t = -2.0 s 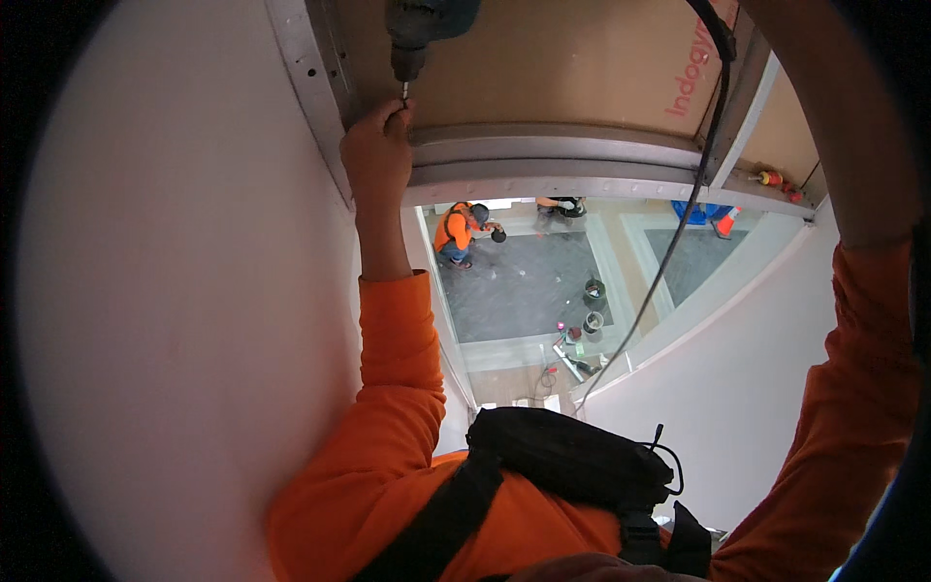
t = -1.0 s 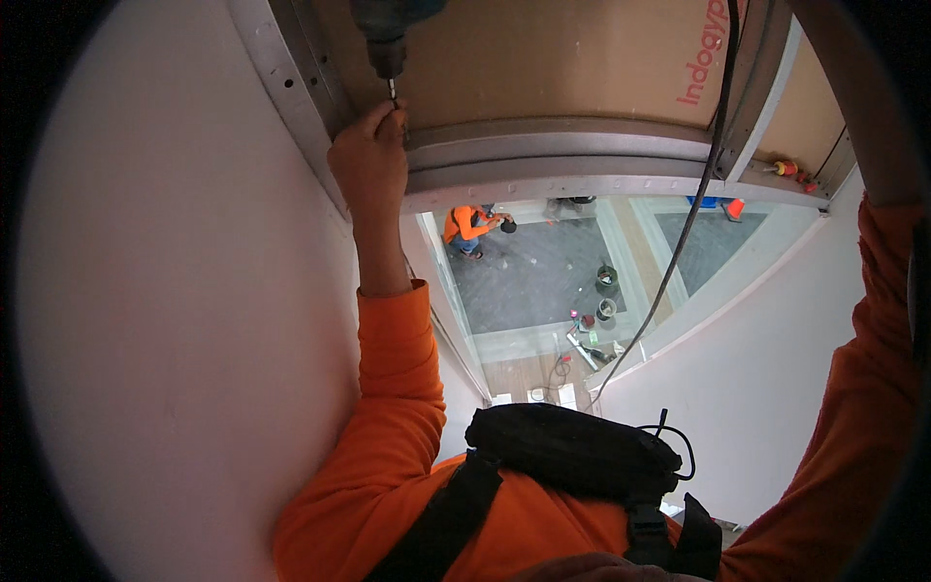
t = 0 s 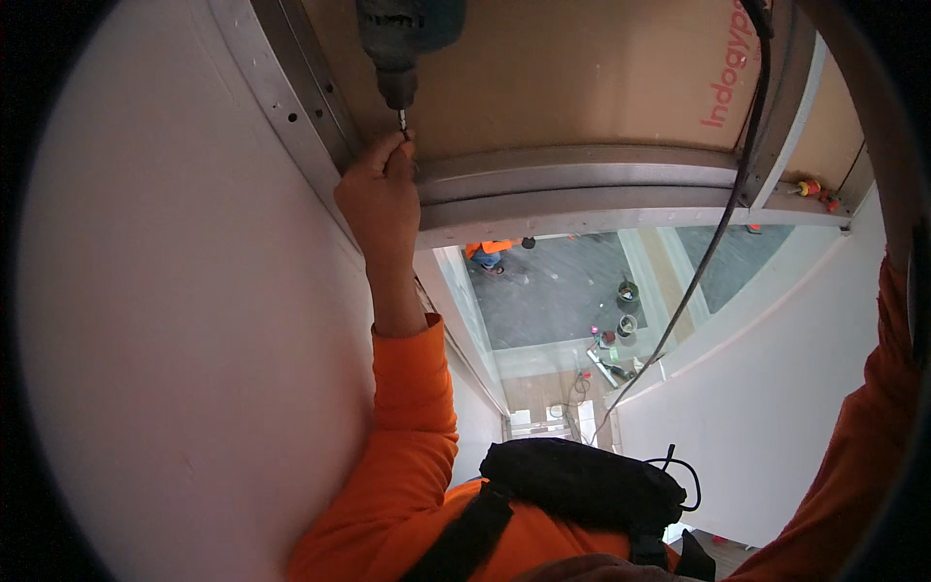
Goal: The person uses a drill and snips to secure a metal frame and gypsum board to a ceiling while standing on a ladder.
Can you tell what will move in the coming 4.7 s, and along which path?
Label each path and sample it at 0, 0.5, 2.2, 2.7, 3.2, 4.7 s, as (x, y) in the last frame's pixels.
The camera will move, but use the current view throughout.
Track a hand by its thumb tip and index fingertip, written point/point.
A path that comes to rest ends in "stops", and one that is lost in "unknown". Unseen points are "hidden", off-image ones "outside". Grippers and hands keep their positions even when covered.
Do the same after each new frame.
corded electric drill: (409, 23) (405, 28) (398, 45) (388, 51) (377, 55) (398, 57)
small black screw: (404, 135) (406, 135) (401, 147) (392, 153) (388, 151) (404, 155)
left hand: (404, 148)/(407, 137) (405, 150)/(410, 139) outside outside outside (420, 11)/outside

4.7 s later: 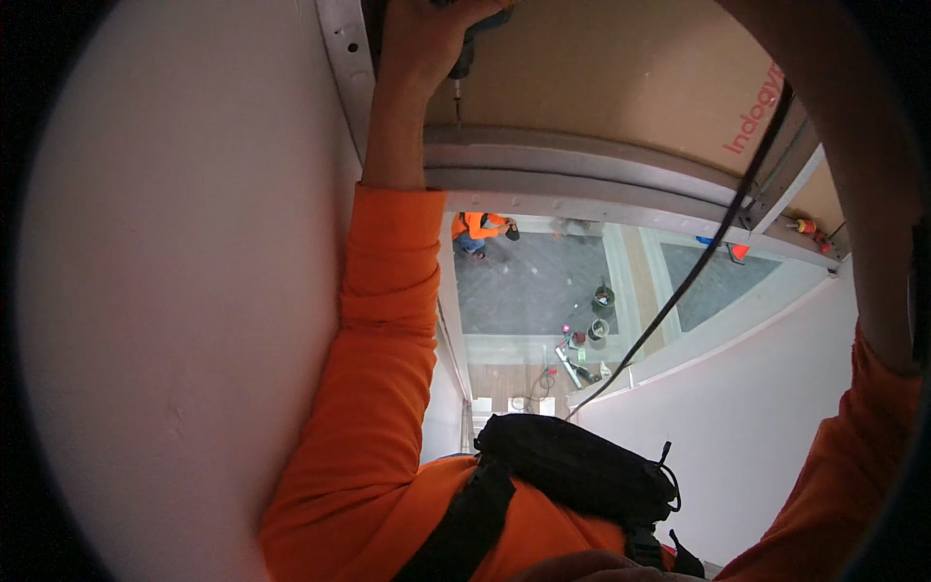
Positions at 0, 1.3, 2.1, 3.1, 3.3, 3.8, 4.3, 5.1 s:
corded electric drill: (477, 17) (475, 9) (471, 33) (469, 47) (475, 44) (610, 29) (782, 297) (749, 358)
left hand: outside outside outside (515, 13)/outside (531, 23)/outside (622, 68)/outside (527, 225)/(548, 221) (468, 149)/(466, 135)

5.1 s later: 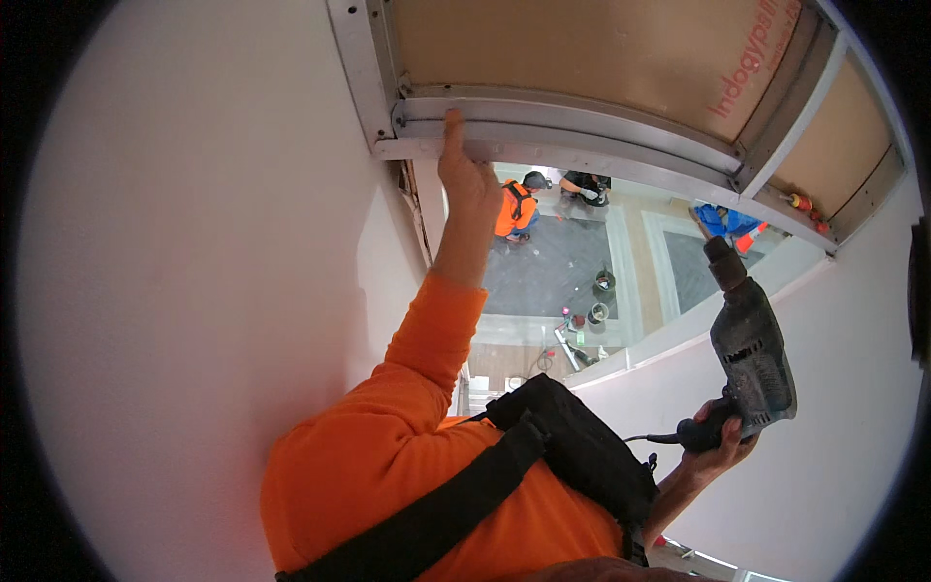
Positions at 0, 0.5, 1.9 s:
corded electric drill: (751, 356) (703, 120) hidden
left hand: (455, 118)/(456, 105) (477, 110)/(469, 106) (438, 142)/(438, 130)
right hand: (733, 415)/(746, 392) (761, 181)/(771, 160) unknown

